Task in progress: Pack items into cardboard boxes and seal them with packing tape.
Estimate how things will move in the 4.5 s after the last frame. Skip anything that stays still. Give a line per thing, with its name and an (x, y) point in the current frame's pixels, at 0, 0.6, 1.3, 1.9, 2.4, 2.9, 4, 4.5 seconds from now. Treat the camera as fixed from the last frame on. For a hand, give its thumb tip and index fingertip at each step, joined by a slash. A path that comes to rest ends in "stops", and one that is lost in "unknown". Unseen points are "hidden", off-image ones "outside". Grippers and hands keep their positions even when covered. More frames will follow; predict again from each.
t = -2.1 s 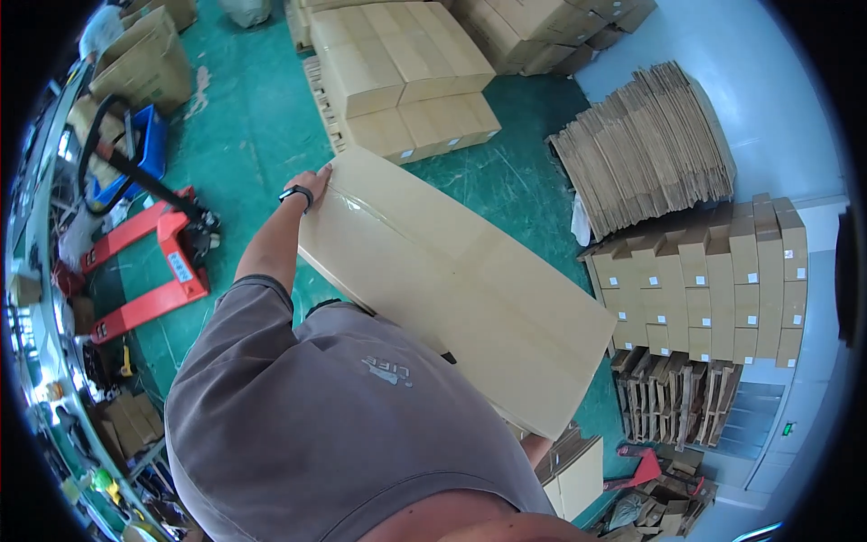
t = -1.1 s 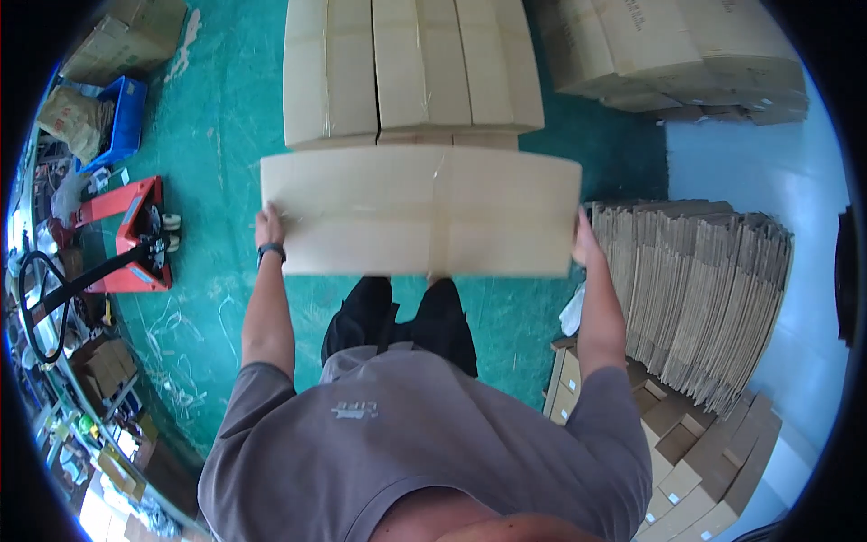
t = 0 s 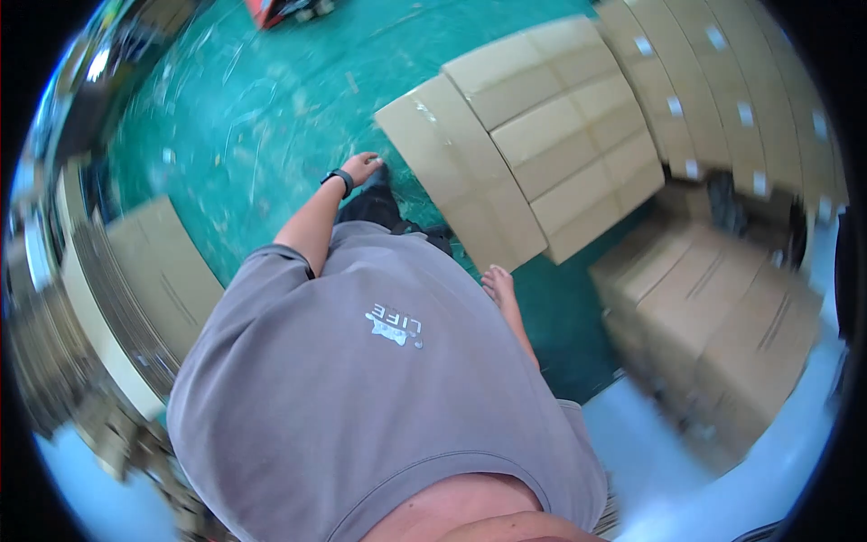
long cardboard carton: hidden (113, 318) (113, 318) (105, 271) (61, 238) (67, 208) stops
left hand: (379, 160)/(373, 155) (220, 238)/(227, 245) (72, 244)/(66, 264) (60, 224)/(56, 224) unknown
right hand: (491, 264)/(489, 264) (295, 165)/(303, 171) (114, 109)/(119, 106) (46, 182)/(46, 182) unknown

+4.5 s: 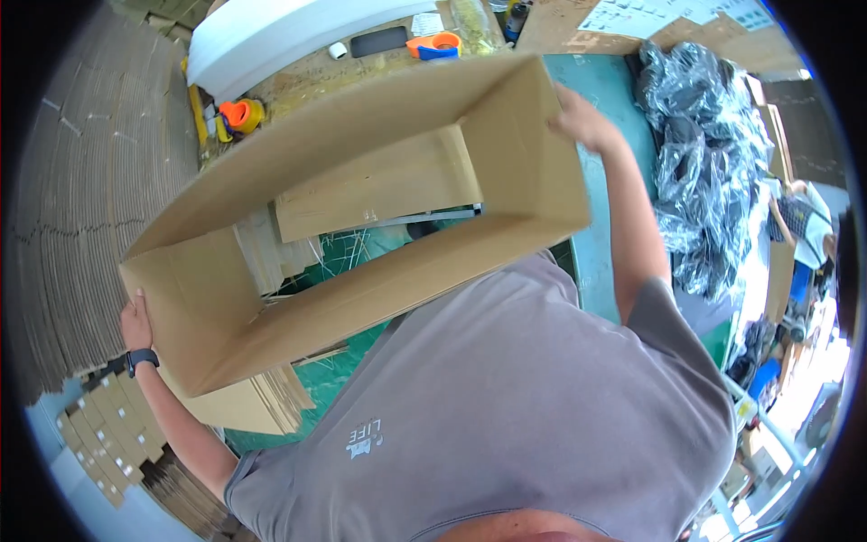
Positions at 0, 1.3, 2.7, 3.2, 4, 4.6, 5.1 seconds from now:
long cardboard carton: (366, 217) (358, 181) (359, 208) (348, 213) (352, 195) stops
blue and orange tape dispenser: (435, 47) (435, 47) (337, 75) (320, 117) (380, 251) (242, 274) (281, 230)
left hand: (146, 289)/(149, 301) (293, 309)/(296, 291) (333, 213)/(302, 164) (333, 213)/(307, 166) (304, 227)/(304, 207) (229, 298)/(234, 287) (253, 261)/(268, 268)
right hand: (545, 120)/(531, 91) (412, 125)/(404, 104) (321, 69)/(334, 58) (297, 123)/(312, 120) (380, 268)/(378, 236) (263, 276)/(239, 275) (303, 233)/(289, 226)

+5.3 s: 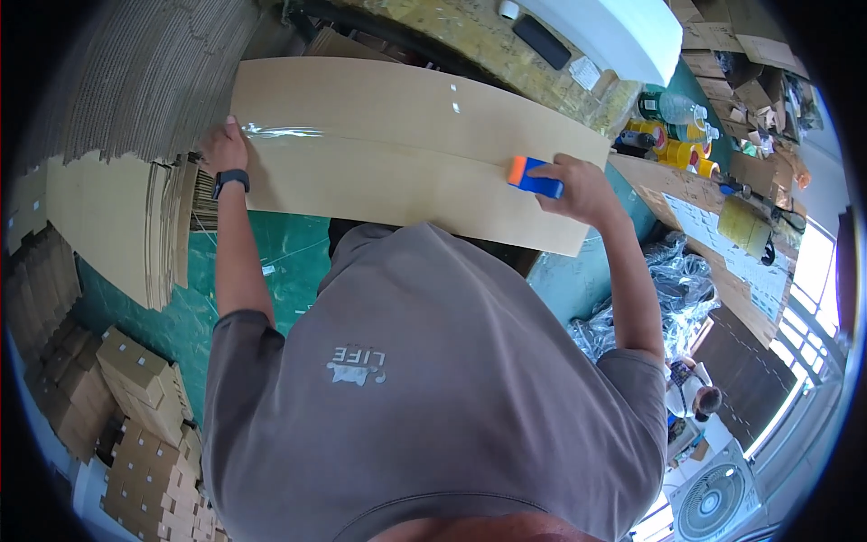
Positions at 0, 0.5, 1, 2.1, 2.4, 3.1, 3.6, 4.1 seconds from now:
long cardboard carton: (423, 149) (486, 163) (526, 166) (470, 144) (469, 127) (521, 116) (521, 116) hidden
blue and orange tape dispenser: (535, 176) (636, 218) (608, 213) (619, 225) stops
heap of bagged bicycle saddles: (671, 291) (671, 291) (671, 291) (671, 291) (671, 291) (671, 291) (671, 291) (616, 301)
left hand: (240, 121)/(235, 134) (489, 137)/(461, 100) (479, 136)/(460, 97) (242, 145)/(247, 115) (352, 120)/(370, 123) (586, 318)/(591, 309) (694, 322)/(700, 317) (687, 317)/(702, 302)
right hand: (548, 198)/(537, 177) (633, 229)/(631, 214) (600, 224)/(608, 213) (581, 246)/(559, 222) (546, 246)/(528, 228) (541, 341)/(540, 334) (642, 387)/(642, 378) (657, 356)/(650, 367)

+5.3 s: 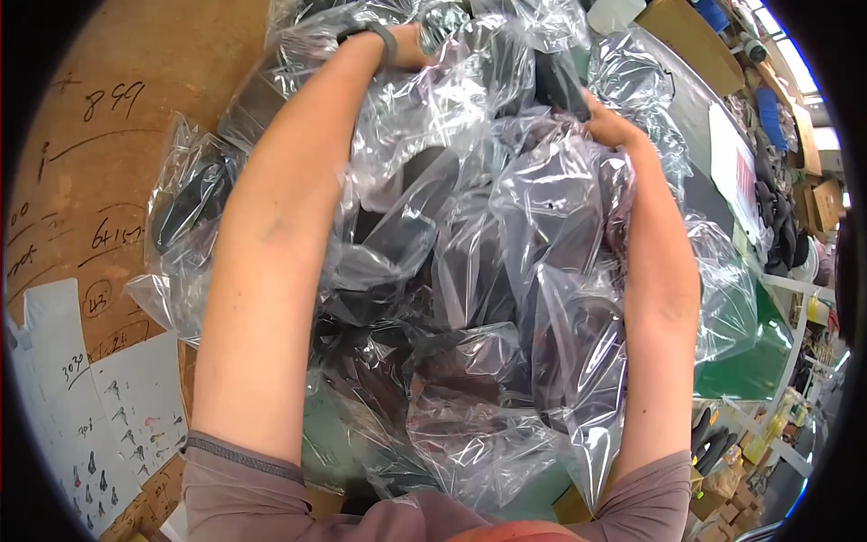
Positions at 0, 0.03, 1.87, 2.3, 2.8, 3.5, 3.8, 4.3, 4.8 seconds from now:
heap of bagged bicycle saddles: (454, 257) (457, 258) (424, 349) stops
bagged black bicycle saddle: hidden hidden (284, 159) (312, 506) hidden hidden hidden hidden hidden
bagged black bicycle saddle: hidden hidden (585, 247) (508, 477) (508, 477) hidden hidden hidden hidden
small bunch of bagged saddles: hidden hidden (495, 34) (495, 34) (470, 44) (465, 40) (538, 151) outside hidden
left hand: (435, 65)/(421, 38) (432, 71)/(423, 48) (261, 232)/(240, 177) (225, 443)/(239, 352) (338, 55)/(300, 46) (411, 92)/(382, 53) (417, 186)/(409, 123) (350, 499)/(308, 469) (336, 470)/(292, 446)
right hand: (570, 129)/(579, 83) (568, 134)/(577, 87) (621, 332)/(618, 309) (643, 446)/(633, 399) (615, 75)/(662, 115) (523, 101)/(532, 72) (571, 237)/(574, 212) (535, 534)/(587, 484) (521, 530)/(522, 519)

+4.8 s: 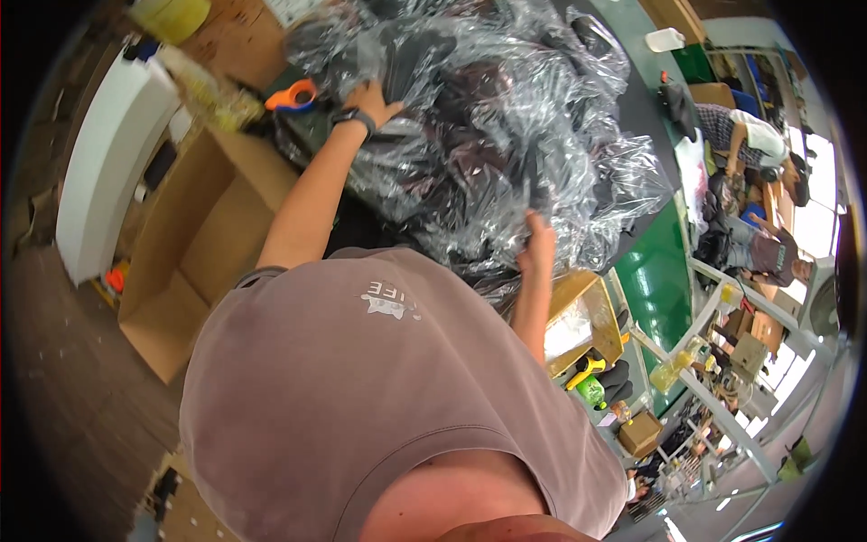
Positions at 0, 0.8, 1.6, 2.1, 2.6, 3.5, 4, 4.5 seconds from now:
bagged black bicycle saddle: (404, 65) (201, 325) (198, 287) (187, 301) stops
bagged black bicycle saddle: hidden (384, 39) (226, 254) (201, 280) stops
bagged black bicycle saddle: hidden hidden hidden (311, 74) (371, 67) (307, 34) (182, 238) (204, 258)
bagged black bicycle saddle: hidden hidden hidden hidden hidden (605, 44) (257, 173) (240, 249)
left hand: (400, 104)/(371, 77) (239, 345)/(225, 327) (210, 301)/(203, 303) (185, 235)/(177, 222) (337, 69)/(309, 70) (299, 68)/(338, 44) (221, 266)/(227, 252) (227, 261)/(227, 264)
right hand: (529, 211)/(528, 208) (361, 61)/(414, 38) (208, 243)/(212, 240) (232, 186)/(230, 173) (416, 76)/(419, 65) (574, 95)/(531, 93) (217, 199)/(223, 168) (211, 254)/(210, 248)

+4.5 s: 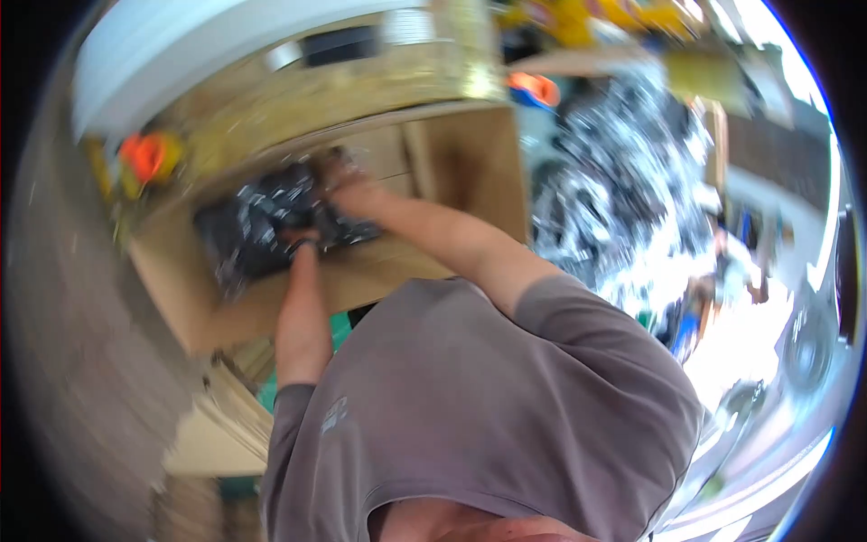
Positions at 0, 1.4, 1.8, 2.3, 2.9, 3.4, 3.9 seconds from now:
bagged black bicycle saddle: (287, 201) (300, 214) stops
bagged black bicycle saddle: hidden (492, 191) (367, 176) (363, 184) stops
bagged black bicycle saddle: hidden (647, 197) (445, 213) (402, 209) (397, 198) stops
bagged black bicycle saddle: hidden hidden hidden hidden (582, 183) (439, 168) (428, 178)
left hand: (307, 214)/(293, 215) (482, 239)/(472, 202) (389, 195)/(353, 198) (361, 249)/(334, 223) (460, 248)/(447, 228) (387, 291)/(370, 271) (318, 66)/(310, 46)
right hand: (331, 207)/(323, 197) (653, 222)/(668, 199) (470, 201)/(464, 182) (402, 179)/(411, 154) (588, 218)/(596, 182) (445, 191)/(449, 153) (438, 179)/(445, 150)

